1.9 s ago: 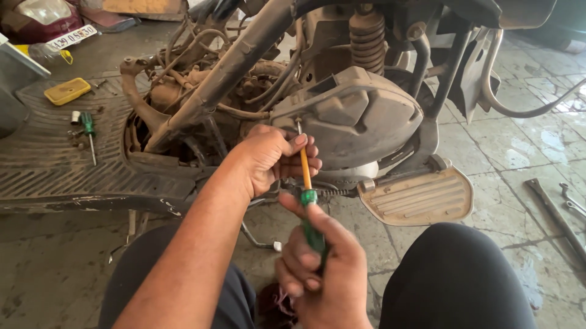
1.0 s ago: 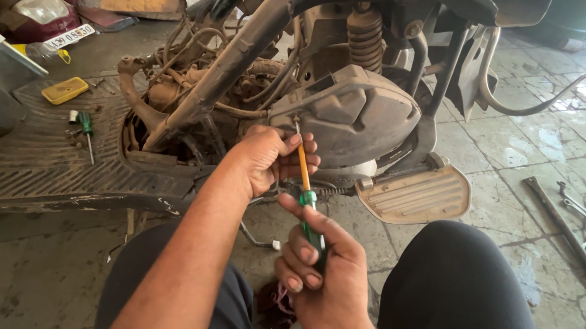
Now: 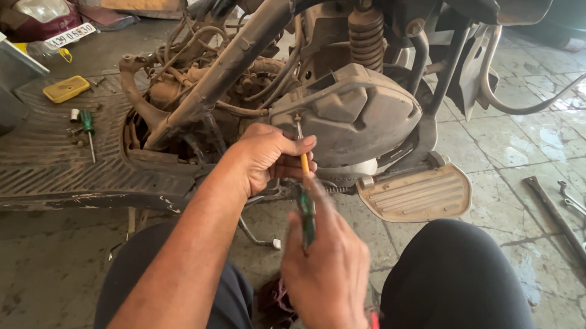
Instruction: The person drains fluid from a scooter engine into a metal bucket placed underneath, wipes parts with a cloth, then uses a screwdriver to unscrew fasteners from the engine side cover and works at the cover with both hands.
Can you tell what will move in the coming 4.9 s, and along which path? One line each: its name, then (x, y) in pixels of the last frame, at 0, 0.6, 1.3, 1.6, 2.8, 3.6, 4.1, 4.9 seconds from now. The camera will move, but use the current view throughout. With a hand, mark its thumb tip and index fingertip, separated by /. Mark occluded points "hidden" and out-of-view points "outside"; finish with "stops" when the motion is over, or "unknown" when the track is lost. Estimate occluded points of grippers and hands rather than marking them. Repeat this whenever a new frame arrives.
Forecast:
green-handled screwdriver with orange shaft: (307, 190) (309, 191) (308, 189) (318, 193) (309, 196) (315, 204) (439, 233) (366, 242)
left hand: (311, 139)/(304, 146) (313, 145)/(308, 150) (306, 141)/(311, 146) (315, 138)/(316, 148) (315, 145)/(307, 154) (295, 120)/(301, 129) (352, 275)/(328, 272) (331, 183)/(339, 191)
right hand: (294, 213)/(311, 188) (302, 219)/(315, 175) (301, 207)/(319, 182) (319, 208)/(303, 202) (308, 201)/(310, 210) (310, 218)/(314, 224) (441, 250)/(430, 247) (364, 252)/(355, 261)

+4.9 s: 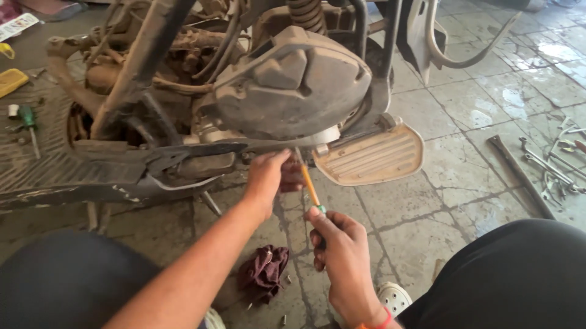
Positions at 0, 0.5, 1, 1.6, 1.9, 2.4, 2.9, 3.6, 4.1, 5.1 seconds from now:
green-handled screwdriver with orange shaft: (316, 203) (316, 188) stops
left hand: (286, 152)/(296, 159) (304, 150)/(306, 147) (302, 150)/(304, 148) (304, 150)/(304, 148) (303, 149)/(305, 148) (307, 148)/(306, 155) (307, 154)/(306, 162) (303, 153)/(304, 154) (305, 146)/(307, 153) (301, 147)/(309, 154)
right hand: (314, 212)/(308, 222) (314, 191)/(308, 202) (312, 192)/(304, 203) (313, 192)/(305, 204) (313, 191)/(305, 204) (322, 183)/(304, 176) (311, 207)/(317, 179) (318, 199)/(313, 192) (316, 200)/(306, 194) (310, 200)/(304, 202)

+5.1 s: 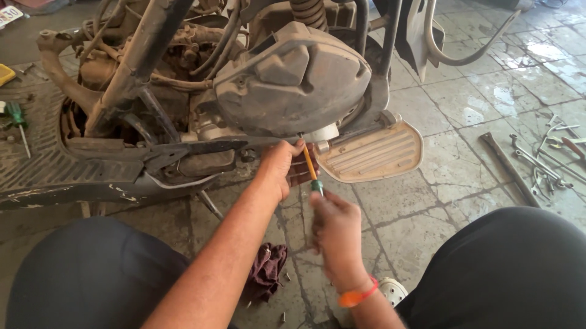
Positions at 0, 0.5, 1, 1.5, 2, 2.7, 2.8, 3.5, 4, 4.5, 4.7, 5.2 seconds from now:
right hand: (314, 196)/(306, 198) (316, 195)/(315, 190) (319, 192)/(309, 197) (331, 190)/(315, 194) (315, 204)/(329, 177) (322, 193)/(320, 188) (331, 193)/(310, 201) (321, 190)/(316, 195) (320, 188)/(312, 194) (323, 192)/(309, 199) (314, 193)/(313, 194) (312, 195)/(313, 195)

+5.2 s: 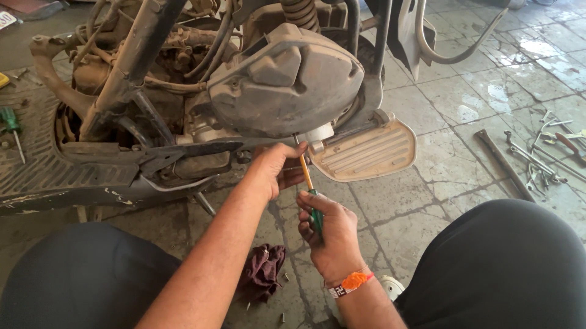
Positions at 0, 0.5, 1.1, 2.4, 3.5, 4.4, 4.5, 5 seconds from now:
left hand: (304, 146)/(303, 149) (303, 147)/(305, 152) (301, 146)/(303, 150) (303, 153)/(295, 136) (298, 153)/(295, 138) (292, 146)/(294, 140) (298, 145)/(297, 154) (292, 152)/(303, 149)
right hand: (307, 194)/(308, 195) (307, 194)/(305, 197) (313, 189)/(306, 199) (326, 191)/(323, 198) (320, 192)/(319, 200) (313, 193)/(321, 192) (321, 185)/(314, 193) (304, 204)/(321, 193)

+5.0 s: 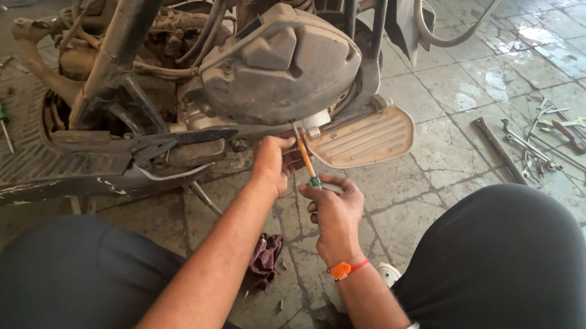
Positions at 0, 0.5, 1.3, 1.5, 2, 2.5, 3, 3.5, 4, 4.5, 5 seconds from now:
green-handled screwdriver with orange shaft: (313, 178) (359, 190) (369, 161) (368, 154) (366, 154) (366, 152) (369, 145) (364, 143) stops
ribbed metal folding footrest: (362, 138) (364, 138) (376, 115) (376, 115) (376, 115) (379, 116) stops
left hand: (291, 136)/(302, 133) (317, 149)/(315, 144) (358, 132)/(322, 122) (355, 133)/(322, 120) stops
right hand: (304, 188)/(322, 178) (353, 198)/(369, 192) (367, 164)/(370, 158) (367, 156)/(370, 150) (365, 156)/(367, 151) (374, 150)/(368, 152) (366, 146)/(364, 142) (371, 146)/(356, 141) (367, 150)/(356, 144) (365, 149)/(355, 144) (361, 148)/(352, 143)

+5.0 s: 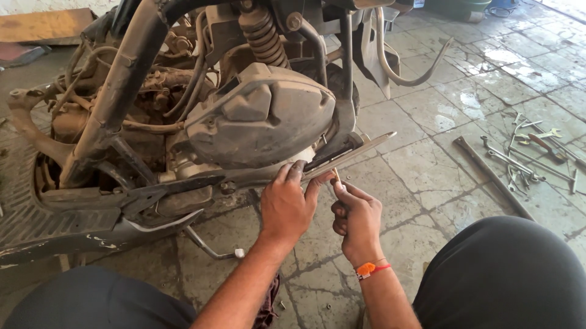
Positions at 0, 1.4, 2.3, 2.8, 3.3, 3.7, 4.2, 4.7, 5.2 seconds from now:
right hand: (339, 186)/(332, 181) (336, 186)/(332, 181) (351, 183)/(338, 179) (344, 181)/(347, 178) (348, 189)/(345, 182) (343, 186)/(348, 180) (346, 184)/(350, 179) (359, 181)/(341, 184) (344, 182)/(329, 194)

